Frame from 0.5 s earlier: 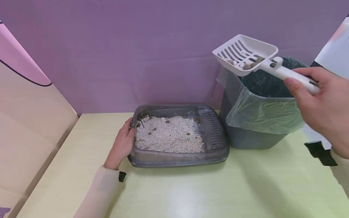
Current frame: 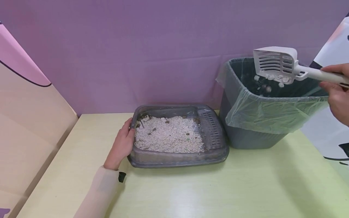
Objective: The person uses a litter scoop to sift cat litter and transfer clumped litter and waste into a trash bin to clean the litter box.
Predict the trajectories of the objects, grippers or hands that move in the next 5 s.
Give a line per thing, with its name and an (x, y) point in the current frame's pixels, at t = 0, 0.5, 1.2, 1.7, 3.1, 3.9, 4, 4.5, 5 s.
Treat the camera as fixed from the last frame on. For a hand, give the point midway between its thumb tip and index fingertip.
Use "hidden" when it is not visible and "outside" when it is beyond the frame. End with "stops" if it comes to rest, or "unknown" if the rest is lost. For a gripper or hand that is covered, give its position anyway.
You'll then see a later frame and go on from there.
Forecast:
white slotted litter scoop: (294, 70) (277, 52) (187, 118) (179, 120) (163, 124) (171, 123) (171, 121) (174, 118) (176, 121)
right hand: (327, 73) (303, 71) (202, 120) (194, 116) (184, 125) (195, 132) (195, 131) (197, 129) (198, 129)

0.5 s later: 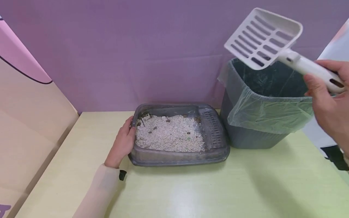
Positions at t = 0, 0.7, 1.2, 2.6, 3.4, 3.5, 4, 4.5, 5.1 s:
white slotted litter scoop: (281, 51) (189, 117) (180, 119) (164, 123) (172, 122) (172, 120) (175, 117) (177, 120) (176, 123)
right hand: (306, 71) (203, 119) (195, 115) (185, 124) (196, 131) stops

